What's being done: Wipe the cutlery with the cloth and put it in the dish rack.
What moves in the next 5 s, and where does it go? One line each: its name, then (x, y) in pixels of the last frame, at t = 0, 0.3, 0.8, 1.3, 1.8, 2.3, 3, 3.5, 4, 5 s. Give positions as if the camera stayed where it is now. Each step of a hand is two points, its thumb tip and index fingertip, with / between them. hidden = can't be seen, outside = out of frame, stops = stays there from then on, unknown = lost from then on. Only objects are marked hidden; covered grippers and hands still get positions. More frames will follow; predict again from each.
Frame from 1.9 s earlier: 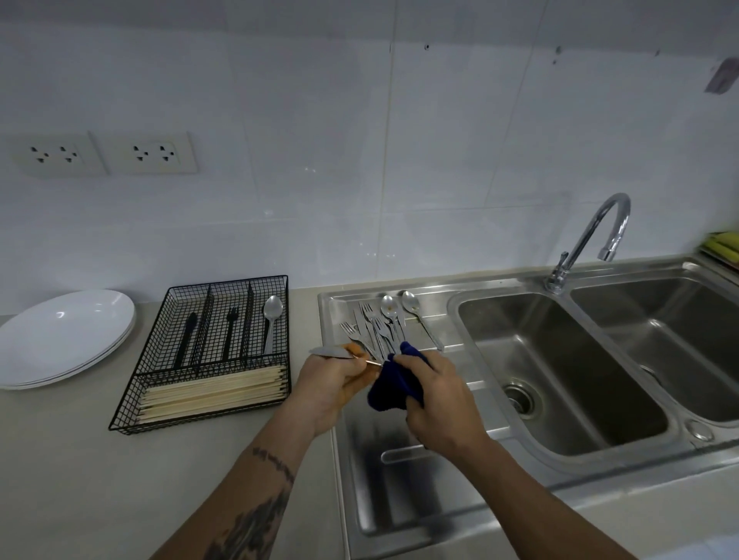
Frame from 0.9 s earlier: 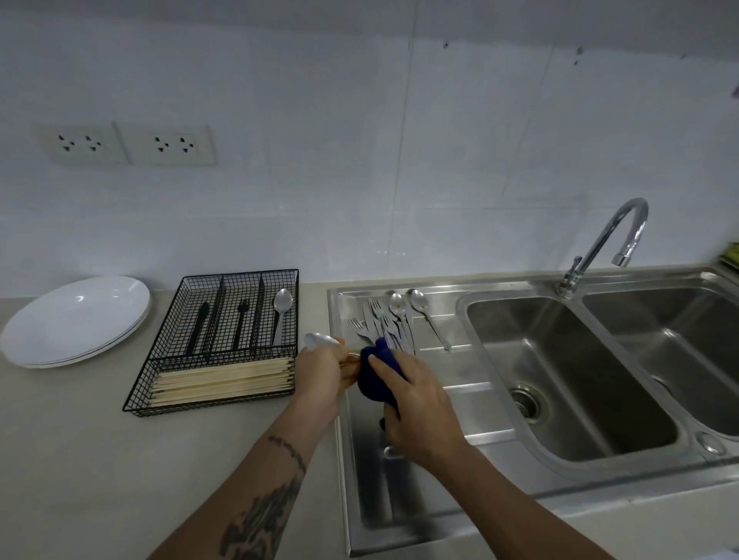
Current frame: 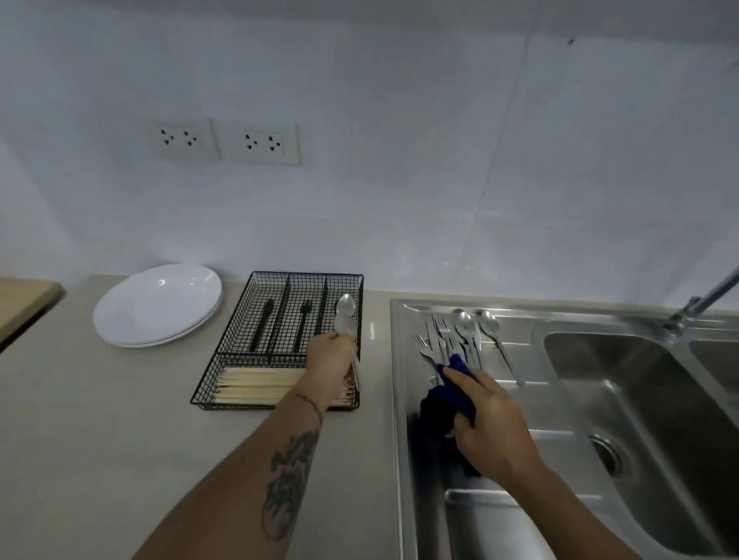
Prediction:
blue cloth: (446, 404) (447, 393) (510, 388) (524, 418) (528, 419) (538, 428) (551, 440) (521, 367) (489, 377) (491, 373)
steel spoon: (350, 350) (342, 329) stops
steel spoon: (469, 336) (469, 336) (469, 336) (469, 336) (475, 336) (492, 349) (482, 344) (485, 372) (466, 379) (468, 379)
left hand: (353, 328)/(357, 346) (346, 313)/(345, 326) (395, 327)/(403, 320) (472, 359)/(478, 365) (484, 356)/(459, 342) (499, 354)/(489, 361) (479, 349)/(474, 355) (473, 372)/(477, 381) (460, 391)/(470, 391) (458, 385)/(469, 388)
right hand: (460, 417)/(446, 371) (460, 408)/(445, 361) (523, 400)/(517, 354) (536, 438)/(521, 400) (524, 454)/(520, 403) (550, 459)/(534, 407) (562, 451)/(549, 406) (526, 396)/(526, 345) (503, 415)/(494, 362) (502, 391)/(489, 351)

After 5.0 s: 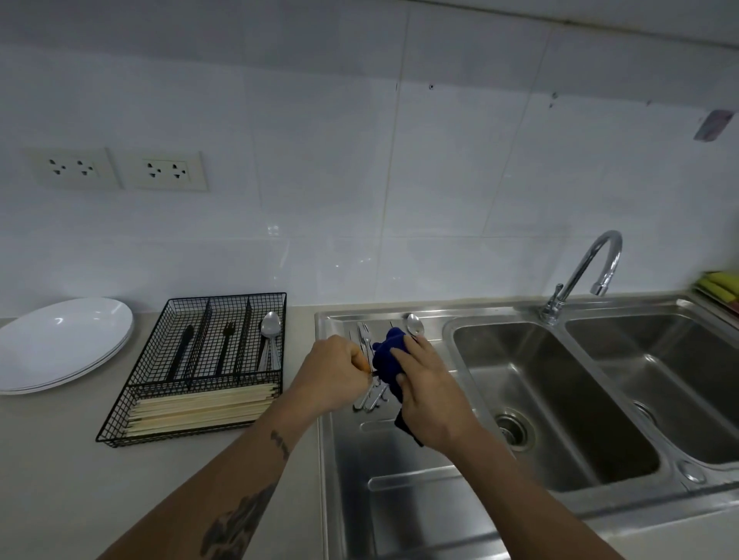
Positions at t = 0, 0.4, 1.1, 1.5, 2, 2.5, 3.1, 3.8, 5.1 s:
blue cloth: (390, 361) (399, 376) (412, 372) (399, 381) (428, 394) (395, 375) (385, 385) (390, 389) (386, 381)
steel spoon: (372, 369) (377, 378) (373, 379) (363, 380) (360, 367) (367, 376) (350, 362) (356, 365) (360, 362)
left hand: (364, 377)/(372, 377) (367, 386)/(376, 389) (361, 384)/(369, 386) (351, 385)/(357, 392) (356, 380)/(363, 395) (367, 383)/(380, 378) (362, 370)/(361, 359) (347, 367)/(358, 360) (349, 359)/(354, 361)
right hand: (399, 375)/(389, 343) (412, 406)/(398, 353) (423, 391)/(416, 349) (410, 411)/(404, 357) (440, 395)/(428, 358) (406, 382)/(400, 335) (391, 409)/(385, 357) (403, 412)/(397, 365) (390, 417)/(383, 364)

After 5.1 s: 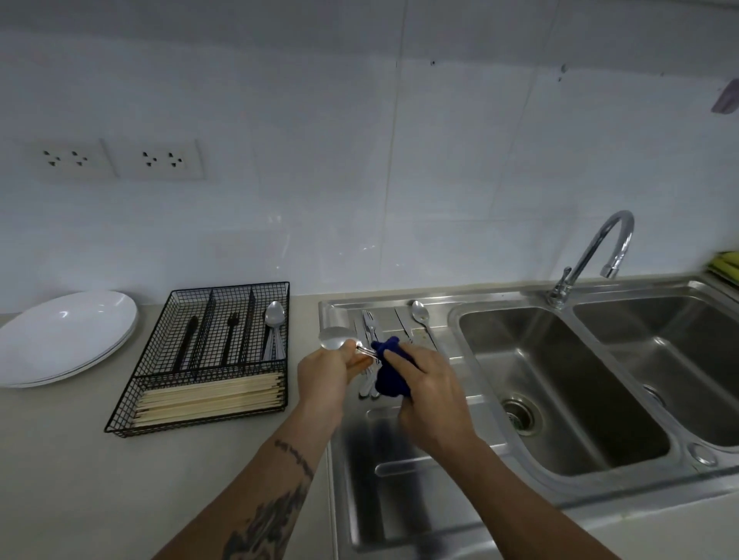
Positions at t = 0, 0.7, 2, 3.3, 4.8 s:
blue cloth: (391, 368) (374, 391) (437, 366) (460, 407) (424, 408)
steel spoon: (365, 350) (319, 351) (272, 328) stops
steel spoon: (426, 326) (426, 326) (426, 326) (442, 340) (376, 409)
left hand: (353, 347)/(359, 349) (297, 335)/(306, 339) (398, 332)/(405, 325) (433, 353)/(441, 362) (366, 409)/(368, 419)
right hand: (395, 404)/(387, 351) (383, 412)/(371, 366) (453, 378)/(445, 343) (471, 442)/(455, 408) (434, 411)/(421, 383)

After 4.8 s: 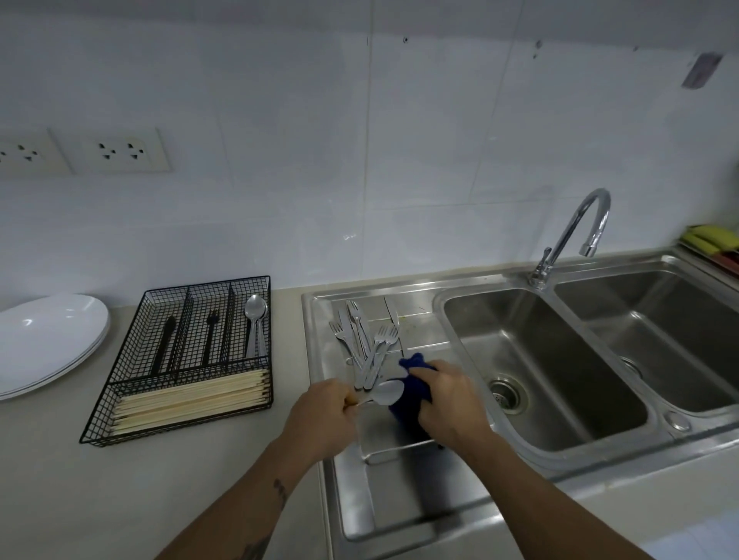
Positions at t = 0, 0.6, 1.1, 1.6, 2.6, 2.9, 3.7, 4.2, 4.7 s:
blue cloth: (412, 396) (389, 390) (385, 394) (391, 398) (391, 385) (380, 377) (361, 365) (335, 374) (344, 376)
steel spoon: (364, 401) (364, 396) (359, 400) (363, 405) (364, 357) (349, 355) (335, 352) (267, 347) (255, 323)
left hand: (353, 401)/(356, 411) (355, 400)/(360, 412) (356, 400)/(356, 410) (371, 405)/(369, 409) (365, 358)/(372, 361) (349, 362)/(350, 355) (325, 347)/(335, 339) (250, 317)/(258, 327) (256, 318)/(256, 313)
right hand: (421, 399)/(408, 371) (393, 415)/(382, 375) (405, 428)/(382, 386) (406, 423)/(392, 374) (400, 405)/(393, 355) (389, 414)/(382, 358) (369, 383)/(360, 335) (351, 374)/(329, 342) (362, 373)/(343, 345)

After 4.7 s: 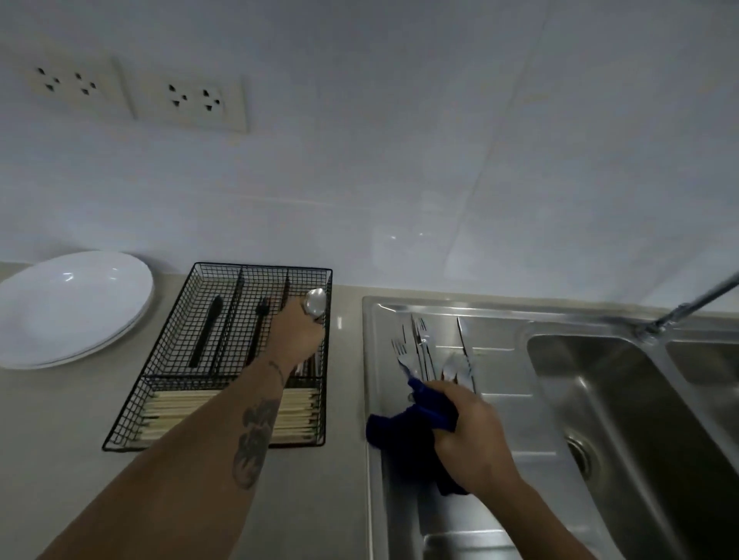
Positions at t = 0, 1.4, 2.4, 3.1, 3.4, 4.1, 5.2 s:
blue cloth: (413, 431) (512, 460) (523, 477) (520, 506) (573, 477) (536, 402) (545, 446)
steel fork: hidden hidden (470, 376) (441, 380) (482, 408) (518, 411) (450, 414)
left hand: (313, 325)/(312, 317) (474, 393)/(476, 402) (467, 402)/(470, 404) (447, 410)/(442, 406) (464, 411)/(462, 425) (484, 405)/(496, 406) (429, 407)/(449, 436)
right hand: (436, 432)/(418, 392) (515, 484)/(506, 433) (523, 525)/(518, 465) (529, 548)/(518, 489) (566, 490)/(562, 457) (544, 438)/(540, 387) (548, 459)/(538, 405)

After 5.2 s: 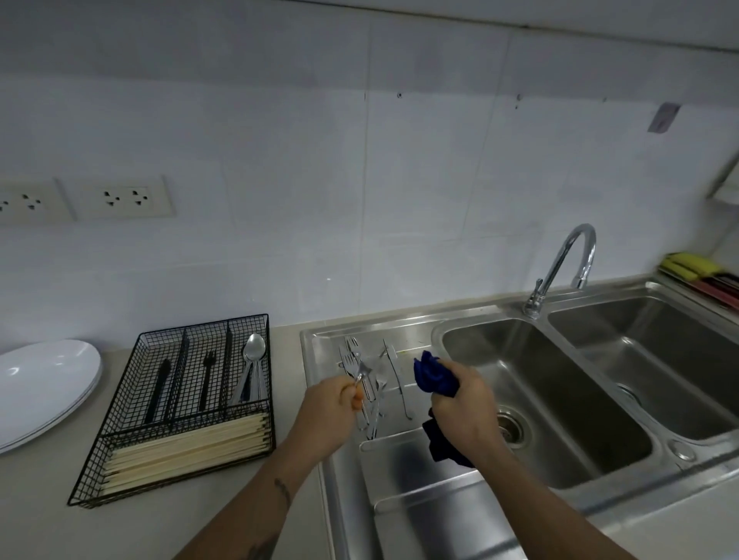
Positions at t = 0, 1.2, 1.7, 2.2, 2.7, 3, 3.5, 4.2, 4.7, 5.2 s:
blue cloth: (436, 393) (395, 382) (343, 383) (331, 402) (323, 398) (314, 393) (368, 382) (436, 396) (421, 384) (395, 387)
steel fork: (359, 383) (349, 369) (308, 363) (282, 379) (196, 363) (208, 362) (211, 368) (216, 377) stops
steel fork: (349, 370) (349, 370) (349, 370) (349, 370) (349, 370) (349, 370) (349, 370) (348, 372) (353, 380) (356, 393)
left hand: (349, 387)/(365, 402) (349, 368)/(353, 366) (317, 367)/(320, 367) (275, 379)/(280, 380) (202, 353)/(217, 349) (207, 371)/(216, 355) (237, 360)/(242, 359) (368, 388)/(357, 381) (353, 383)/(357, 395) (354, 394)/(358, 402)
right hand: (440, 401)/(427, 365) (402, 400)/(389, 362) (353, 419)/(341, 368) (341, 437)/(325, 387) (338, 416)/(315, 380) (326, 412)/(304, 377) (378, 401)/(361, 365) (445, 412)/(427, 380) (432, 406)/(413, 370) (408, 422)/(392, 381)

